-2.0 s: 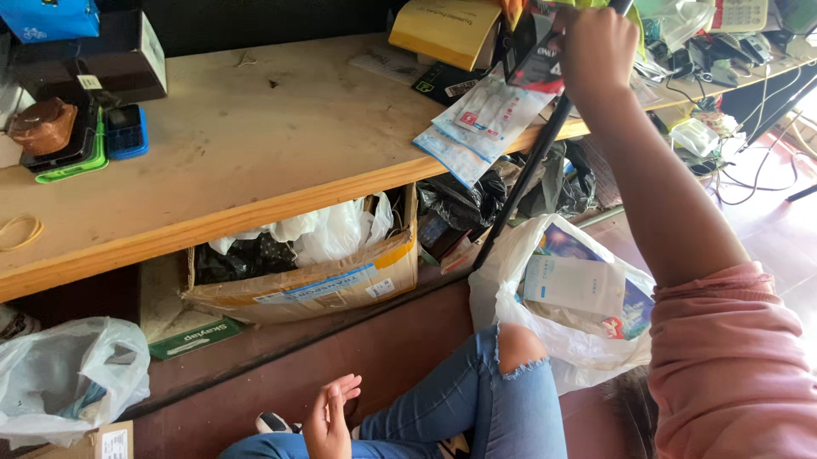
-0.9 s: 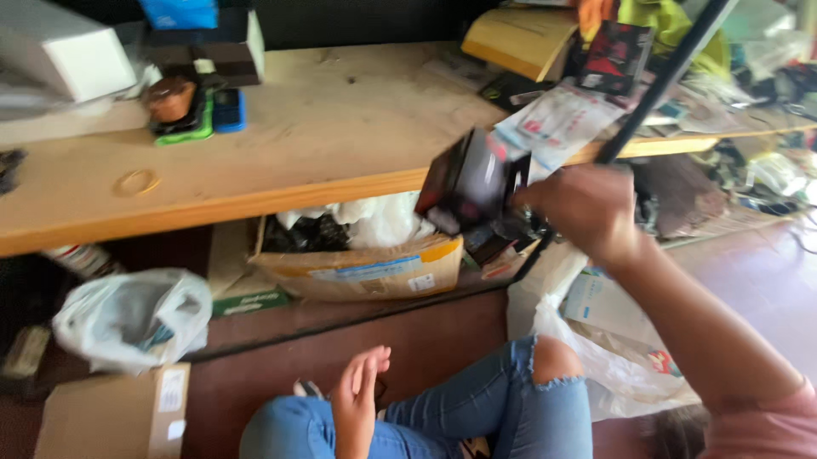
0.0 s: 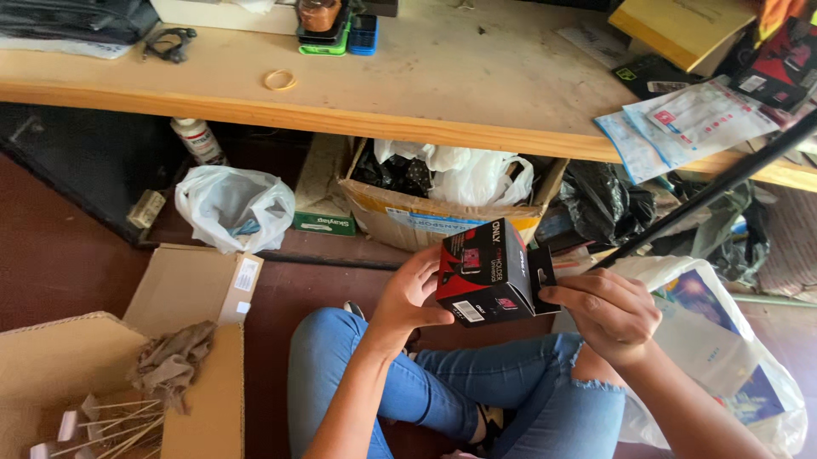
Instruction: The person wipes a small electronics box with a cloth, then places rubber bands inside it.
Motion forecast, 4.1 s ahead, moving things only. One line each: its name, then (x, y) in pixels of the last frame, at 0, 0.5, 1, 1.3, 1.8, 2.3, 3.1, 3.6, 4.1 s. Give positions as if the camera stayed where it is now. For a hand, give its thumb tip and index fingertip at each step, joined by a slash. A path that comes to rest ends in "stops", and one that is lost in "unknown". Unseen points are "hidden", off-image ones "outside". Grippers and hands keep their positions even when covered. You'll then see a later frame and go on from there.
small black and red electronics box: (489, 273) (435, 237) (398, 242) (392, 242) (344, 246) (320, 254) (276, 265) (285, 260) (232, 305)
left hand: (460, 328)/(449, 248) (441, 280)/(377, 240) (396, 291)/(355, 243) (385, 290)/(358, 241) (334, 287)/(322, 248) (312, 296)/(313, 265) (274, 307)/(264, 281) (280, 313)/(267, 291) (240, 374)/(217, 316)
right hand: (561, 288)/(544, 296) (545, 263)/(568, 230) (532, 282)/(560, 263) (533, 291)/(554, 258) (515, 281)/(525, 253) (482, 266)/(485, 240) (417, 217)/(413, 192) (330, 259)/(343, 254) (188, 342)/(192, 335)

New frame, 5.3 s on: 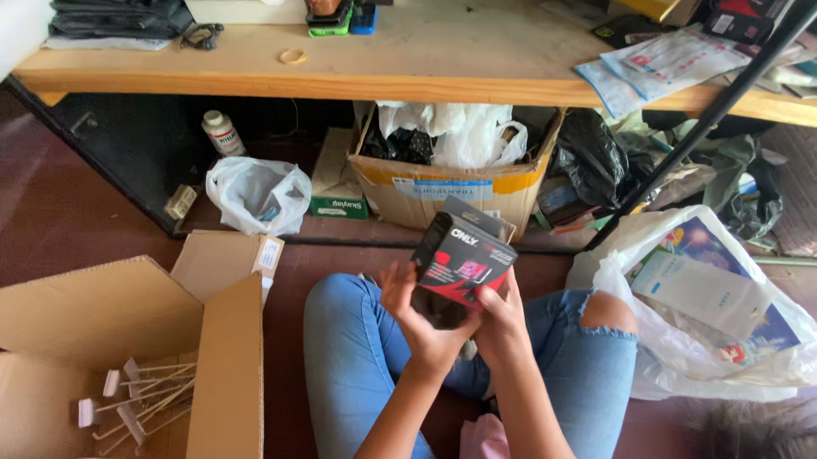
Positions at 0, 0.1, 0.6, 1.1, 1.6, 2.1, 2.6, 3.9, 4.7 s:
small black and red electronics box: (465, 258) (477, 260) (514, 256) (494, 276) (460, 285) (448, 287) (455, 306) (454, 323) (452, 299)
gray-brown cloth rag: (440, 310) (449, 311) (463, 312) (482, 334) (527, 272) (506, 303) (513, 287) (504, 322) (498, 331)
left hand: (478, 291)/(409, 271) (489, 301)/(416, 269) (442, 304)/(434, 293) (465, 340)/(443, 285) (455, 322)/(434, 282) (453, 325)/(423, 281) (467, 340)/(432, 283) (454, 351)/(433, 296) (455, 342)/(430, 293)
right hand: (488, 291)/(490, 239) (493, 285)/(495, 249) (537, 279)/(532, 254) (508, 307)/(515, 269) (525, 332)/(517, 268) (521, 320)/(514, 274) (540, 309)/(515, 304) (527, 313)/(495, 292) (526, 316)/(482, 296)

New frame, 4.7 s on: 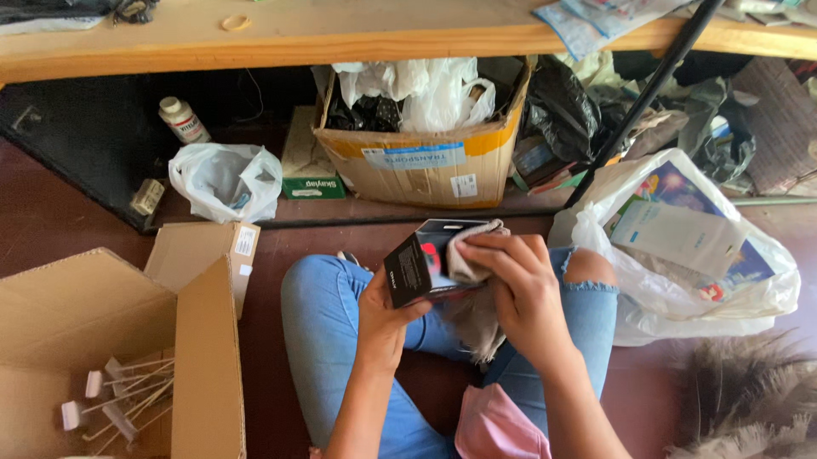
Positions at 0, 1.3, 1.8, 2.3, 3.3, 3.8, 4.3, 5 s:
small black and red electronics box: (431, 263) (430, 257) (444, 246) (428, 243) (435, 242) (430, 247) (436, 246) (425, 242)
gray-brown cloth rag: (474, 283) (469, 281) (483, 263) (467, 288) (468, 302) (439, 295) (465, 301) (462, 261)
left hand: (438, 304)/(409, 259) (428, 294)/(416, 270) (438, 283)/(429, 265) (416, 274)/(424, 263) (454, 280)/(411, 252) (430, 281)/(395, 251) (435, 287)/(421, 259) (441, 284)/(404, 259)
right hand: (502, 266)/(456, 250) (503, 277)/(453, 266) (486, 266)/(485, 232) (478, 284)/(463, 256) (484, 264)/(481, 236) (435, 292)/(443, 294) (465, 249)/(469, 256) (472, 263)/(463, 263)

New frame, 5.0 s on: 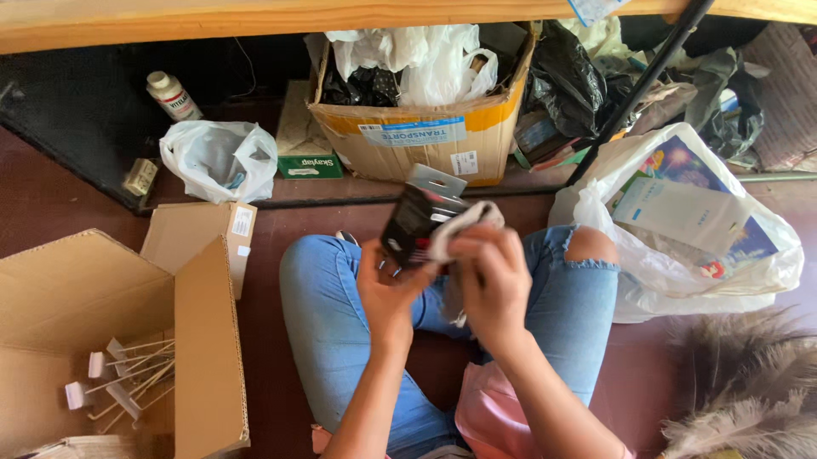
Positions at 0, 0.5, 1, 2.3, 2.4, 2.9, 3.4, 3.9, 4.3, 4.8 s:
small black and red electronics box: (423, 223) (437, 247) (434, 246) (463, 287) (463, 279) (460, 271) (426, 224) (420, 223) (396, 202) (428, 205)
gray-brown cloth rag: (460, 242) (479, 242) (507, 285) (537, 288) (552, 269) (496, 276) (496, 286) (457, 319) (468, 243) (468, 247)
left hand: (439, 266)/(401, 241) (442, 290)/(414, 237) (423, 285)/(400, 240) (436, 315)/(434, 274) (426, 305)/(441, 282) (427, 304)/(449, 283) (417, 257)/(402, 233) (398, 253)/(412, 256) (375, 237)/(418, 238) (410, 221)/(431, 227)
right hand: (471, 245)/(461, 245) (487, 226)/(475, 215) (523, 233)/(514, 221) (539, 241)/(531, 247) (565, 225)/(555, 228) (516, 282)/(472, 286) (532, 237)/(532, 220) (467, 245)/(461, 248) (497, 214)/(493, 216) (422, 257)/(420, 267)

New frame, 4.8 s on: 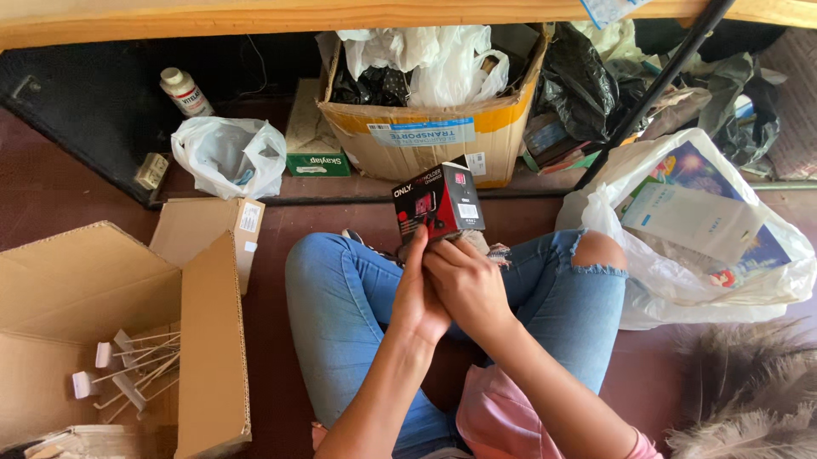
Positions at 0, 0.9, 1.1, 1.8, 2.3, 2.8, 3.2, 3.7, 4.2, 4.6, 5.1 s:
small black and red electronics box: (438, 204) (436, 231) (426, 241) (410, 212) (403, 195) (423, 195) (429, 196) (425, 183) stops
gray-brown cloth rag: (476, 247) (361, 150) (268, 157) (199, 268) (188, 284) stops
left hand: (419, 219)/(440, 226) (434, 246)/(446, 252) (443, 250)/(450, 255) (416, 228)/(402, 235) (417, 240)/(376, 210) (423, 228)/(397, 188) (422, 223)/(403, 184) (421, 208)/(401, 175) (443, 206)/(411, 147) (414, 192)/(419, 157) (411, 188)/(417, 155)
right hand: (431, 256)/(428, 266) (334, 108)/(332, 96) (259, 120)/(248, 103) (192, 325)/(171, 325) (416, 212)/(413, 158) (449, 211)/(445, 160) (453, 212)/(453, 164) (443, 195)/(460, 149) (436, 218)/(444, 145) (426, 214)/(441, 157) (422, 212)/(448, 169)

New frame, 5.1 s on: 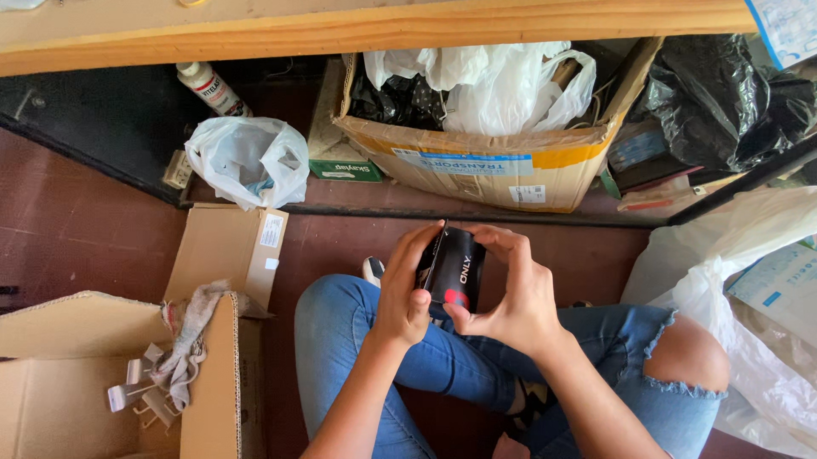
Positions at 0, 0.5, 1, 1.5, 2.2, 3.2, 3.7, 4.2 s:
small black and red electronics box: (449, 270) (442, 271) (450, 269) (448, 264) (437, 258) (470, 305) (469, 290) (439, 255)
left hand: (421, 299)/(440, 225) (432, 281)/(434, 223) (438, 262)/(436, 227) (451, 286)/(427, 226) (418, 318)/(389, 227) (444, 369)/(437, 245) (436, 347)/(431, 239) (408, 319)/(378, 224)
right hand: (440, 306)/(482, 242) (439, 298)/(458, 241) (450, 270)/(451, 278) (462, 275)/(452, 247) (494, 244)/(518, 203) (494, 245)/(492, 221) (511, 260)/(517, 234) (463, 317)/(470, 333)

